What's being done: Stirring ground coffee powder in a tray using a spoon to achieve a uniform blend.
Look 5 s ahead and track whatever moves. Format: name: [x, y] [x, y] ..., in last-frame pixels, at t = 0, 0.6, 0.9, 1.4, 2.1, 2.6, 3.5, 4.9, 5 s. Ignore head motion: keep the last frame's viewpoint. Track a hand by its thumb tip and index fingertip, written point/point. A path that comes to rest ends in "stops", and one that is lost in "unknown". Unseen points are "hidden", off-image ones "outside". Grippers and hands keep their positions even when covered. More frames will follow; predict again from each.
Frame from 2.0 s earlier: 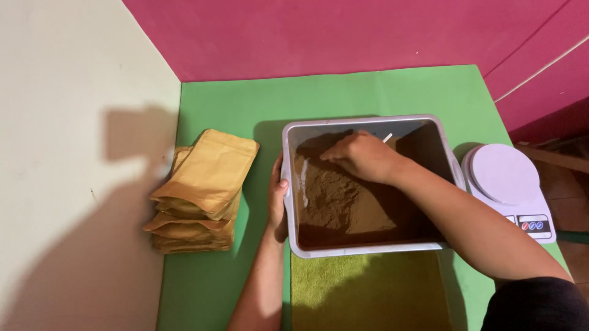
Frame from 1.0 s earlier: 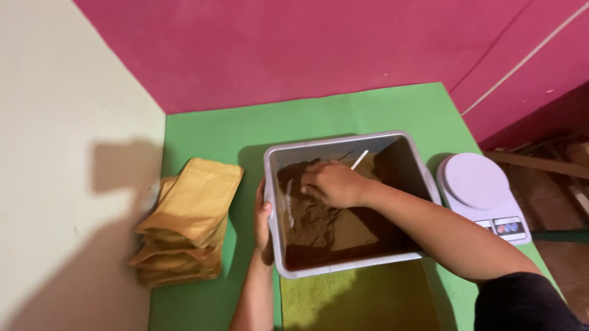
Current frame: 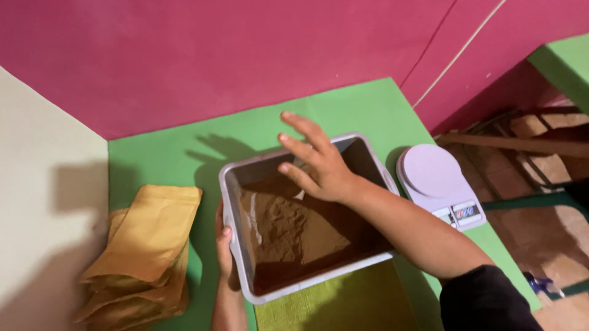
white plastic spoon: [303, 191] [303, 191] [303, 191] [303, 191] [303, 191] [304, 192] [304, 193] [318, 182] [292, 196]
right hand: [280, 166]/[276, 136] [282, 157]/[293, 110] [273, 142]/[285, 99] [275, 144]/[273, 138] [253, 139]/[254, 125] [280, 197]/[281, 186] [308, 192]/[318, 191] [320, 184]/[324, 176] [306, 185]/[301, 191]

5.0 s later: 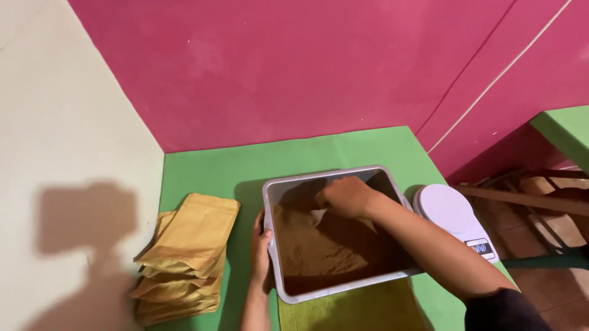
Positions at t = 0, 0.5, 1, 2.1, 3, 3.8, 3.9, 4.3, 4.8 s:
white plastic spoon: [321, 211] [369, 202] [392, 207] [303, 223] [352, 240] [326, 264] [335, 235] [338, 220] [343, 253]
right hand: [334, 204]/[329, 210] [368, 197]/[370, 200] [396, 196]/[400, 197] [307, 219]/[311, 219] [360, 233]/[365, 235] [328, 259]/[327, 261] [341, 228]/[351, 226] [342, 216]/[347, 213] [349, 249]/[353, 254]

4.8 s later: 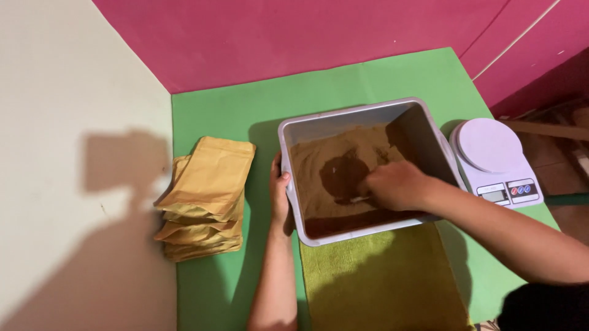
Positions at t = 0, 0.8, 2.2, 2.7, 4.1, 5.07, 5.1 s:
white plastic spoon: [366, 197] [361, 140] [367, 140] stops
left hand: [296, 171]/[287, 145] [295, 173]/[286, 148] [294, 172]/[289, 147] [291, 171]/[287, 146] [289, 178]/[288, 152] [285, 178]/[283, 153] [285, 176]/[283, 152]
right hand: [372, 193]/[377, 198] [374, 125]/[375, 136] [361, 104]/[354, 102] [351, 117]/[349, 120] [302, 157]/[286, 112] [334, 76]/[352, 82] [333, 88]/[351, 90]

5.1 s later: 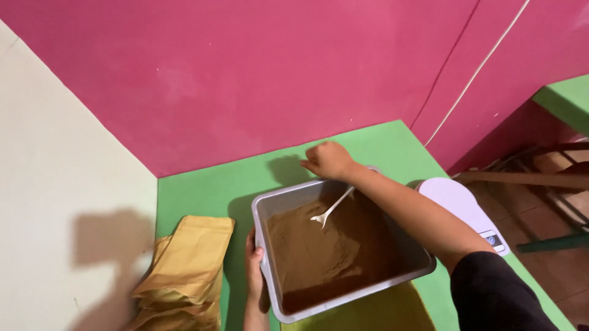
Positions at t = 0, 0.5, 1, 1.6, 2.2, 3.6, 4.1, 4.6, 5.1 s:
white plastic spoon: [335, 205] [335, 205] [335, 205] [335, 205] [335, 205] [335, 205] [335, 205] [338, 209] [366, 187]
right hand: [302, 162]/[319, 163] [301, 167]/[316, 176] [271, 120]/[243, 94] [316, 177]/[315, 173] [341, 156]/[327, 158] [361, 188]/[355, 151] [377, 206]/[371, 163] [355, 194]/[341, 191] [388, 179]/[388, 184]

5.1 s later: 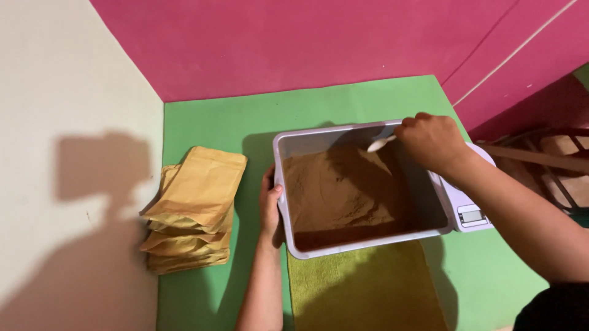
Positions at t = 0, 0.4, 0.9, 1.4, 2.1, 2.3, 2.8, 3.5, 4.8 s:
white plastic spoon: [389, 139] [392, 149] [402, 153] [384, 151] [394, 165] [392, 160] [403, 175] hidden hidden
left hand: [286, 185]/[280, 161] [287, 184]/[281, 161] [285, 185]/[279, 161] [285, 192]/[261, 160] [298, 205]/[278, 163] [296, 204]/[276, 162] [296, 205]/[280, 163] [292, 200]/[280, 162] [291, 193]/[280, 159]
right hand: [412, 135]/[411, 139] [407, 150]/[408, 154] [420, 147]/[419, 152] [397, 133]/[399, 143] [404, 155]/[410, 159] [400, 144]/[402, 153] [411, 157]/[412, 166] [378, 213]/[381, 212] [343, 157]/[347, 159]

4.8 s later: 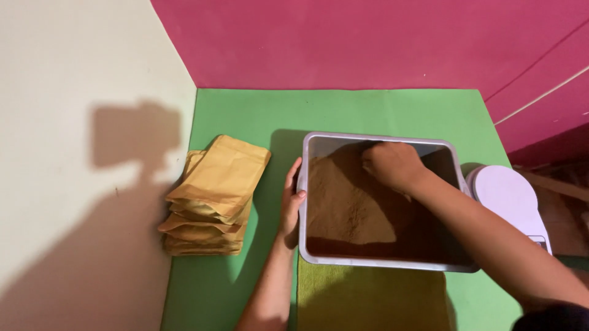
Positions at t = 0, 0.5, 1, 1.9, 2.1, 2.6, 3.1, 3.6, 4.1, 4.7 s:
white plastic spoon: hidden [332, 153] [340, 162] [326, 162] [326, 161] [343, 199] [352, 186] [362, 172] [371, 158] hidden
left hand: [312, 195]/[305, 158] [313, 196]/[305, 159] [316, 197]/[308, 159] [321, 192]/[310, 156] [322, 194]/[309, 157] [311, 191]/[300, 156] [305, 191]/[294, 157] [305, 188]/[292, 155] [305, 191]/[298, 159] [314, 192]/[304, 155]
right hand: [369, 164]/[372, 167] [344, 156]/[346, 160] [349, 157]/[351, 165] [336, 161]/[336, 166] [336, 158]/[336, 160] [342, 196]/[347, 189] [333, 215]/[320, 215] [329, 192]/[331, 196] [386, 150]/[386, 154] [328, 205]/[329, 202]

